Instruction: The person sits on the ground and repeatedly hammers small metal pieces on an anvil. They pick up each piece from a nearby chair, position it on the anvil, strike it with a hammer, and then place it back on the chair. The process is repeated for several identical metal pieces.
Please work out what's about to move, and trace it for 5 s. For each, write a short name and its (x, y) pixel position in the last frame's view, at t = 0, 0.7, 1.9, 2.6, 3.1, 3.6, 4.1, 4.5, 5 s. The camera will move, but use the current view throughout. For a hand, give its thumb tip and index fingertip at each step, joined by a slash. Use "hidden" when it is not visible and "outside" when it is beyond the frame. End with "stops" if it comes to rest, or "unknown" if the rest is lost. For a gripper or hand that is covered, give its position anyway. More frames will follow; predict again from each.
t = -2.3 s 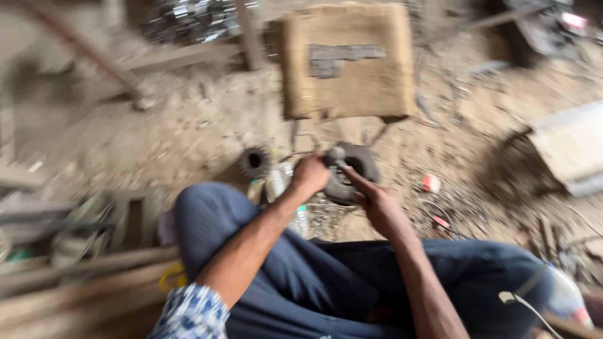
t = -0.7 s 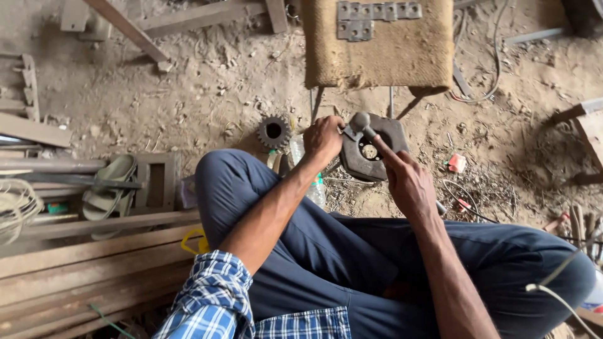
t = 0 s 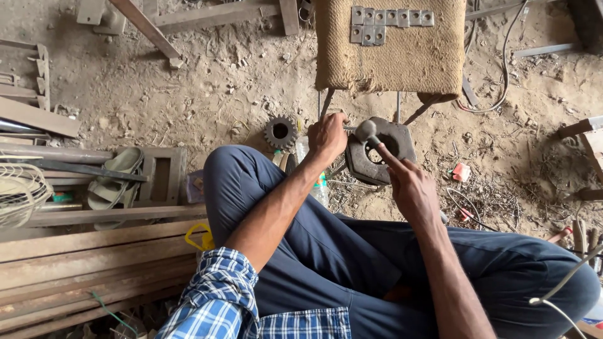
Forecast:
ball-peen hammer: (378, 146) (381, 144) (384, 149) (391, 164) (392, 162) (388, 160) stops
small metal plate with hole: (350, 128) (352, 131) (350, 129) (341, 117) (342, 118) (342, 119) (373, 79) (389, 38) (389, 40)
left hand: (339, 125)/(347, 117) (342, 131)/(346, 126) (346, 128)/(342, 126) (327, 99)/(352, 97) (349, 109)/(339, 104) (350, 118)/(350, 114) (378, 78)/(370, 76) (389, 46)/(384, 42) (385, 46)/(381, 49)
right hand: (389, 167)/(382, 145) (390, 168)/(383, 143) (391, 169)/(393, 145) (398, 180)/(401, 159) (398, 178)/(401, 159) (395, 179)/(399, 158) (393, 180)/(398, 158) stops

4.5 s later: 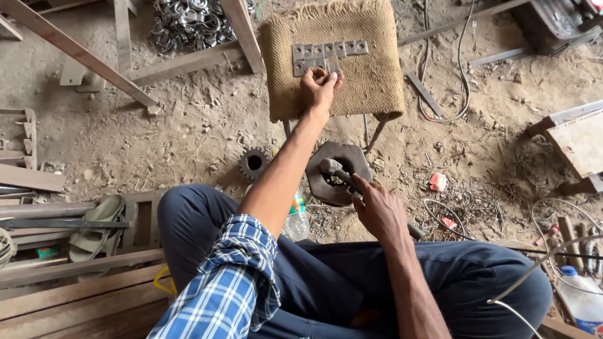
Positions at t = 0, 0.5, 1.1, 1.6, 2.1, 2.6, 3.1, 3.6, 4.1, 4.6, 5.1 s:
left hand: (334, 71)/(329, 69) (331, 72)/(327, 75) (328, 69)/(324, 74) (329, 70)/(323, 75) (336, 70)/(321, 74) (355, 110)/(345, 112) outside outside outside outside outside
right hand: (354, 198)/(358, 175) (354, 198)/(357, 175) (353, 197)/(357, 174) (352, 198)/(357, 175) (353, 198)/(356, 173) (366, 191)/(362, 170) (364, 197)/(366, 171) (358, 195)/(361, 174) (359, 198)/(365, 180) (357, 196)/(363, 180) (353, 198)/(356, 181)

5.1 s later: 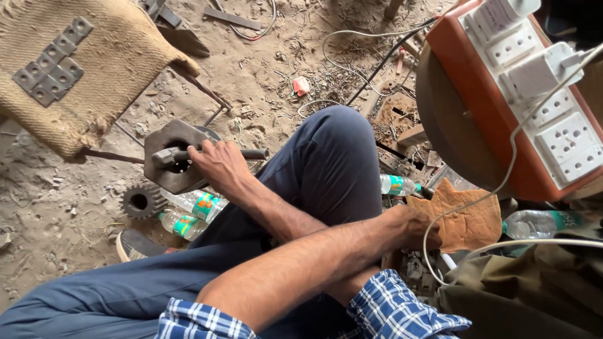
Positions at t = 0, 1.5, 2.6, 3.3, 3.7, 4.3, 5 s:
ball-peen hammer: (186, 155) (184, 153) (186, 155) (172, 133) (167, 134) (149, 160) (144, 166)
small metal plate with hole: hidden (125, 157) (139, 153) (159, 159) (164, 158) (145, 165) (151, 163)
left hand: (415, 244)/(425, 241) (128, 159)/(114, 150) (139, 160)/(134, 156) (169, 165)/(145, 152) (178, 149)/(139, 150) (117, 167)/(132, 162) (118, 164)/(125, 167)
right hand: (210, 163)/(197, 147) (198, 154)/(188, 138) (200, 161)/(196, 144) (191, 146)/(180, 125) (185, 148)/(174, 124) (176, 170)/(149, 154) (175, 171)/(140, 158)

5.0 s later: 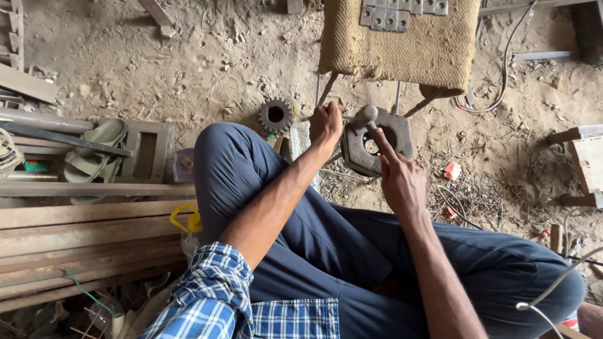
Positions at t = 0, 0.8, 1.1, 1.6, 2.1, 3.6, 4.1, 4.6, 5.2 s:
left hand: (332, 96)/(329, 100) (332, 97)/(347, 107) (333, 105)/(346, 116) (328, 102)/(345, 119) (332, 96)/(355, 117) (339, 116)/(339, 117) (341, 113)/(340, 115) (346, 119)/(350, 112) (352, 115)/(351, 102)

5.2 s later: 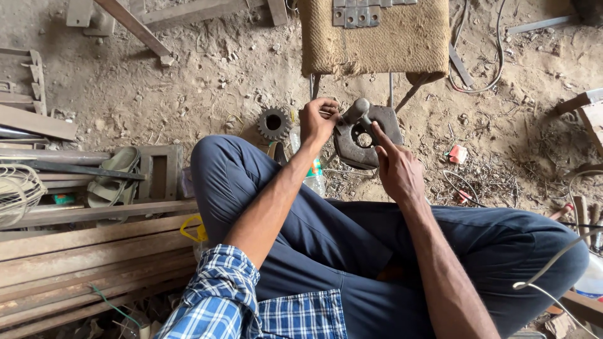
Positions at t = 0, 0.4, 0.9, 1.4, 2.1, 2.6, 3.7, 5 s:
ball-peen hammer: (370, 125) (362, 126) (363, 132) (377, 125) (384, 115) (373, 121) (388, 116) (386, 114)
left hand: (340, 112)/(338, 100) (312, 96)/(323, 109) (337, 121)/(345, 110) (347, 115)/(348, 104) (347, 113)/(335, 97) (347, 115)/(337, 101) (351, 117)/(341, 104) (352, 115)/(340, 88)
right hand: (377, 147)/(376, 122) (371, 150)/(365, 122) (373, 153)/(374, 121) (383, 147)/(386, 120) (392, 141)/(392, 118) (387, 144)/(378, 120) (392, 150)/(392, 113) (393, 139)/(390, 108)

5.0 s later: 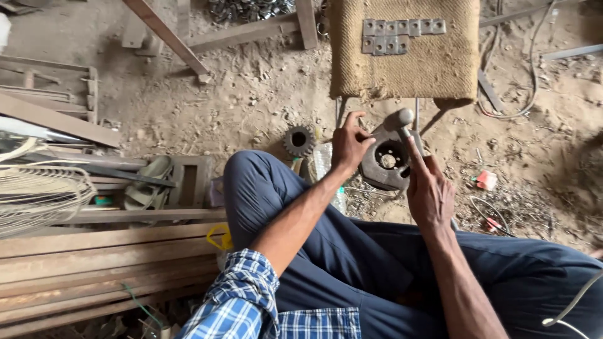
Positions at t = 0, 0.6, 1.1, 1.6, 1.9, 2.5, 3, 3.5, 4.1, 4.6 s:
left hand: (375, 137)/(365, 112) (375, 139)/(363, 111) (374, 138)/(362, 114) (373, 137)/(360, 117) (375, 137)/(362, 115) (377, 138)/(352, 99) (376, 139)/(352, 100) (376, 139)/(355, 103) (378, 134)/(373, 127) (381, 128)/(379, 120)

